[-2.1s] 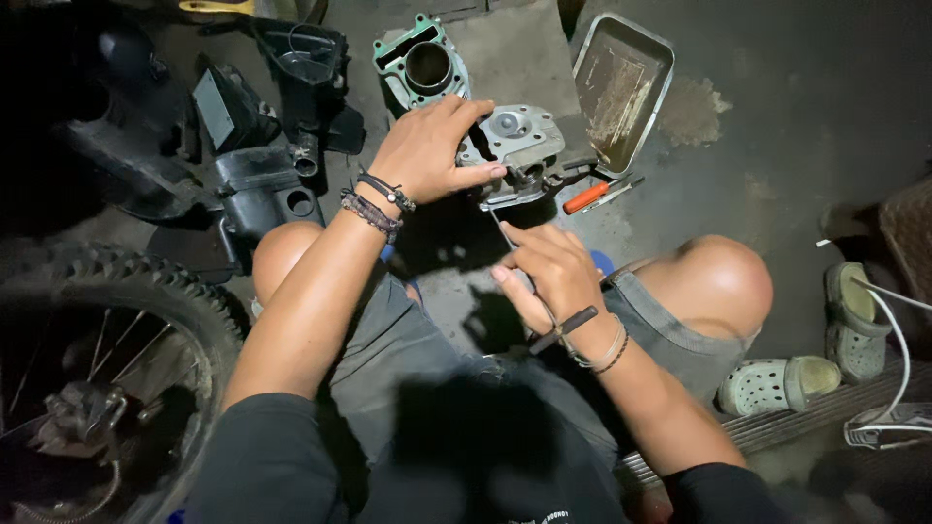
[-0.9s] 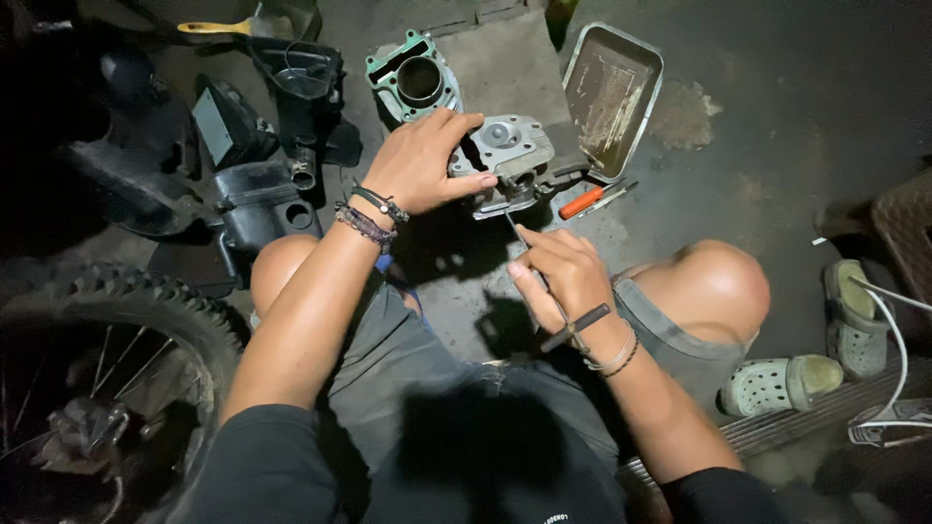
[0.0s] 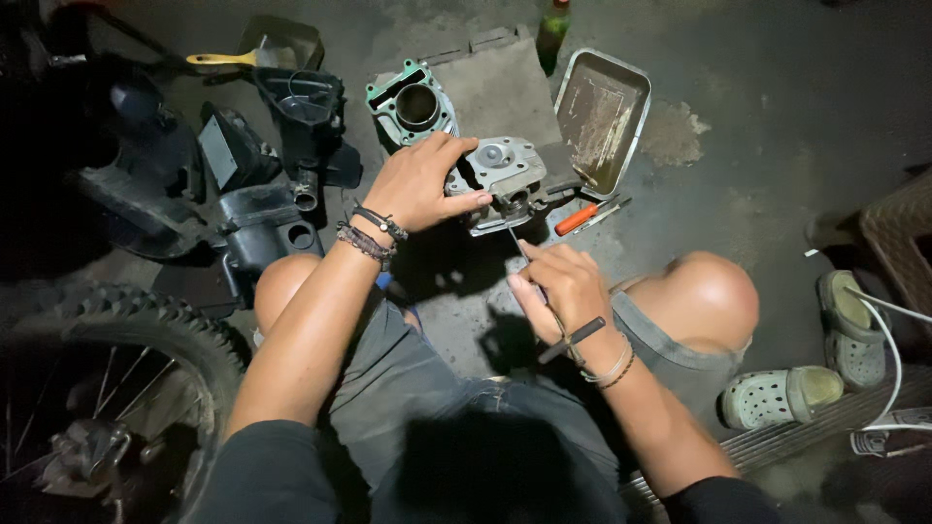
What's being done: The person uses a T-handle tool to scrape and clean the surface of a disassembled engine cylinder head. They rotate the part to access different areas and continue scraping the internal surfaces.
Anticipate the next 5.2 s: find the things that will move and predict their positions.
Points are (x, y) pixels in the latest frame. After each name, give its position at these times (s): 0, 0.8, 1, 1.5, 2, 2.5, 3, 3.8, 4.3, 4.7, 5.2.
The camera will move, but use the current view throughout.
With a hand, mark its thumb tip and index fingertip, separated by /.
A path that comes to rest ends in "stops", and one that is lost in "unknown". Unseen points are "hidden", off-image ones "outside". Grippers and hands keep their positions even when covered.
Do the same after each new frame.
metal T-handle scraping tool: (546, 295) (549, 293) (555, 291) (549, 289) (554, 294) (565, 288) (570, 287) (566, 286) (573, 279) (581, 276) (590, 272)
right hand: (513, 278)/(522, 289) (517, 276)/(529, 290) (524, 267)/(534, 284) (518, 274)/(526, 285) (521, 276)/(529, 289) (539, 261)/(537, 288) (540, 257)/(535, 286) (543, 257)/(541, 276) (554, 248)/(546, 278) (557, 249)/(541, 279) (565, 238)/(548, 268)

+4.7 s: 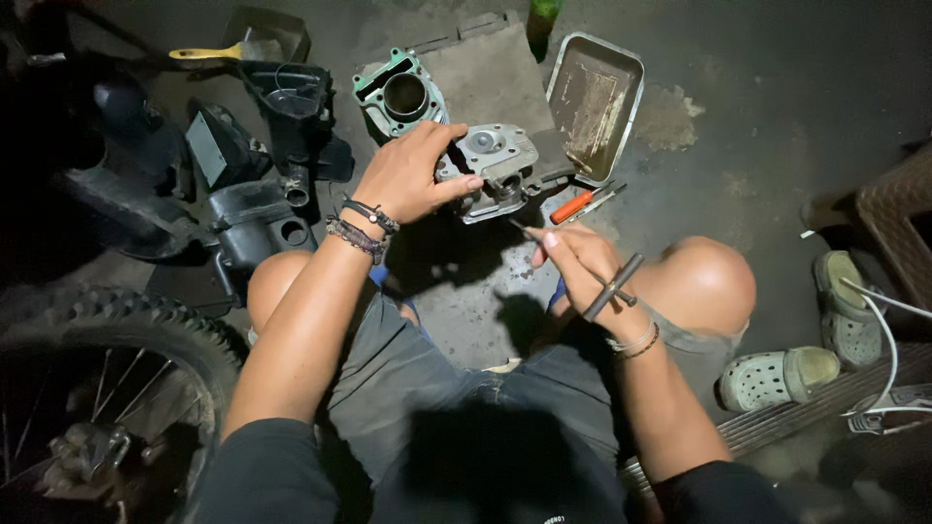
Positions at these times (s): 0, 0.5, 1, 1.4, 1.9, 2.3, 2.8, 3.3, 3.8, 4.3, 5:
metal T-handle scraping tool: (577, 263) (585, 259) (583, 258) (576, 267) (564, 272) (558, 279) (557, 281) (556, 281) (558, 277) (548, 283) (533, 283)
right hand: (552, 237)/(536, 268) (560, 226)/(543, 256) (562, 226)/(549, 253) (549, 234)/(540, 265) (539, 242)/(541, 262) (530, 251)/(527, 276) (530, 253)/(536, 276) (528, 253)/(535, 275) (528, 249)/(531, 272) (518, 255)/(523, 277) (503, 258)/(511, 280)

